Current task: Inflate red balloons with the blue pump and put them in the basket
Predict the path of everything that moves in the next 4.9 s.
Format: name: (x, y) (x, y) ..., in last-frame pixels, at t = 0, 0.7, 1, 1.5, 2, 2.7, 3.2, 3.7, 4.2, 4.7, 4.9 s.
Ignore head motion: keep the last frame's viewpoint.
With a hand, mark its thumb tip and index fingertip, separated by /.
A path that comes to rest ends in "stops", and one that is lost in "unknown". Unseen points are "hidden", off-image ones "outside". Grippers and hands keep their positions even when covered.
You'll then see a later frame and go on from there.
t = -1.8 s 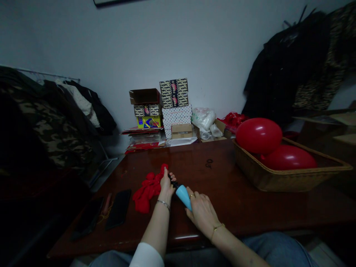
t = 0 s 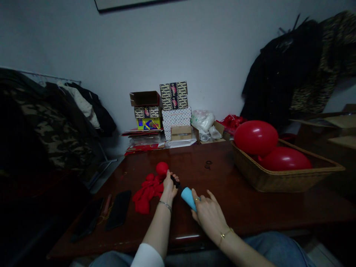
blue hand pump: (189, 198) (194, 205) (192, 203) (185, 197) (195, 208) (189, 204) (188, 200) (188, 203) (191, 203) (183, 196) (191, 204)
red balloon: (162, 169) (157, 171) (158, 172) (158, 171) (154, 171) (153, 171) (160, 171) (155, 169) (155, 170) (155, 173) (155, 170)
left hand: (169, 170)/(172, 174) (162, 170)/(166, 174) (164, 172)/(168, 175) (165, 172)/(168, 176) (162, 171)/(166, 175) (161, 171)/(164, 175) (168, 173)/(171, 177) (163, 170)/(166, 174) stops
right hand: (196, 209)/(192, 190) (200, 216)/(196, 196) (199, 213)/(195, 194) (190, 208)/(189, 189) (202, 219)/(197, 199) (196, 216)/(192, 196) (195, 210)/(192, 193) (194, 213)/(191, 194) (197, 213)/(193, 195) (189, 207)/(186, 190) (197, 215)/(193, 196)

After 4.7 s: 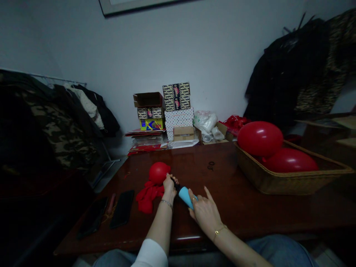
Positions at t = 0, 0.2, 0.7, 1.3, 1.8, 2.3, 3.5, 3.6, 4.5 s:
blue hand pump: (186, 197) (194, 205) (192, 200) (194, 205) (193, 201) (188, 198) (193, 206) (197, 210) (189, 200)
right hand: (193, 207)/(190, 190) (201, 215)/(196, 196) (197, 209)/(194, 192) (201, 216)/(197, 197) (198, 211)/(195, 193) (194, 210)/(191, 192) (199, 216)/(195, 197) (203, 221)/(199, 201) (195, 210)/(192, 193)

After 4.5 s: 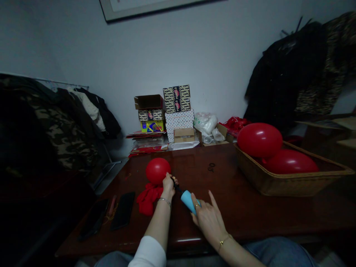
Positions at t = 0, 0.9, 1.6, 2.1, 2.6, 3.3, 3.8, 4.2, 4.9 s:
blue hand pump: (189, 202) (183, 196) (192, 206) (186, 197) (194, 208) (189, 205) (194, 207) (185, 195) (198, 208)
right hand: (195, 212)/(192, 194) (188, 205)/(186, 190) (198, 216)/(195, 198) (191, 208)/(189, 191) (200, 218)/(196, 200) (195, 215)/(192, 197) (199, 217)/(196, 199) (189, 204)/(188, 189) (203, 217)/(199, 199)

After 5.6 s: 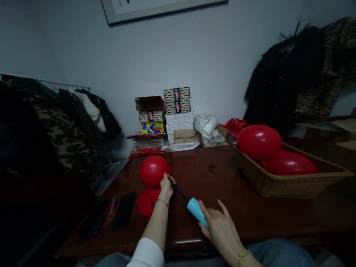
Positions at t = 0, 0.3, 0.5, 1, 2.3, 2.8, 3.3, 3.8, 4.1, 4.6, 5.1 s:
blue hand pump: (197, 211) (198, 210) (190, 201) (191, 201) (196, 210) (192, 206) (202, 213) (195, 206) (193, 204) (200, 206) (197, 209)
red balloon: (154, 171) (159, 170) (158, 171) (161, 169) (156, 170) (157, 173) (160, 174) (162, 171) (161, 171) (168, 168) (158, 171)
left hand: (166, 173)/(169, 176) (167, 171)/(170, 175) (170, 172)/(172, 177) (172, 173)/(175, 177) (166, 171)/(170, 176) (169, 173)/(174, 178) (171, 172)/(176, 178) (170, 172)/(175, 177) (169, 172)/(175, 177) (175, 171)/(179, 176) (170, 171)/(174, 177)
right hand: (203, 221)/(199, 202) (204, 219)/(200, 201) (195, 210)/(194, 194) (196, 212)/(194, 195) (202, 220)/(198, 202) (196, 216)/(195, 198) (209, 225)/(205, 205) (200, 215)/(198, 198) (198, 214)/(196, 197) (206, 216)/(202, 199) (204, 220)/(200, 201)

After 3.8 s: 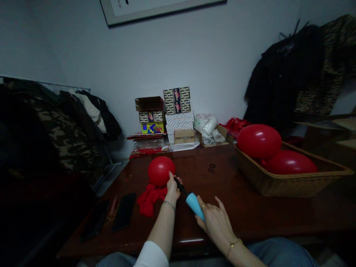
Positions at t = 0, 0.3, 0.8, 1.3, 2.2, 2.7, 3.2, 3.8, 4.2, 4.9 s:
blue hand pump: (195, 205) (193, 203) (200, 206) (197, 208) (191, 202) (206, 215) (190, 197) (205, 211) (194, 197) (207, 213)
red balloon: (162, 171) (161, 171) (168, 168) (158, 171) (162, 169) (162, 170) (167, 167) (163, 166) (168, 163) (161, 167)
left hand: (170, 172)/(175, 177) (169, 172)/(174, 177) (175, 171)/(179, 176) (170, 171)/(173, 177) (172, 172)/(175, 178) (171, 172)/(174, 176) (175, 171)/(178, 177) (173, 171)/(176, 175) (178, 170)/(180, 176) (170, 169)/(174, 173)
right hand: (200, 215)/(198, 197) (198, 213)/(196, 196) (205, 215)/(202, 198) (204, 219)/(200, 201) (196, 212)/(195, 195) (213, 226)/(207, 206) (194, 206)/(194, 191) (211, 223)/(207, 204) (198, 206)/(198, 190) (214, 225)/(208, 205)

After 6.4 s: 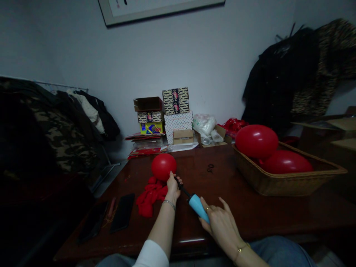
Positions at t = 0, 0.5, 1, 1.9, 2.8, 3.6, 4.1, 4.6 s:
blue hand pump: (199, 207) (191, 202) (206, 217) (197, 209) (189, 196) (202, 214) (190, 198) (201, 215)
right hand: (204, 217)/(201, 200) (196, 212)/(194, 195) (213, 228)/(206, 208) (204, 219)/(199, 201) (194, 205)/(193, 190) (208, 224)/(203, 205) (193, 207)/(193, 192) (208, 225)/(203, 206)

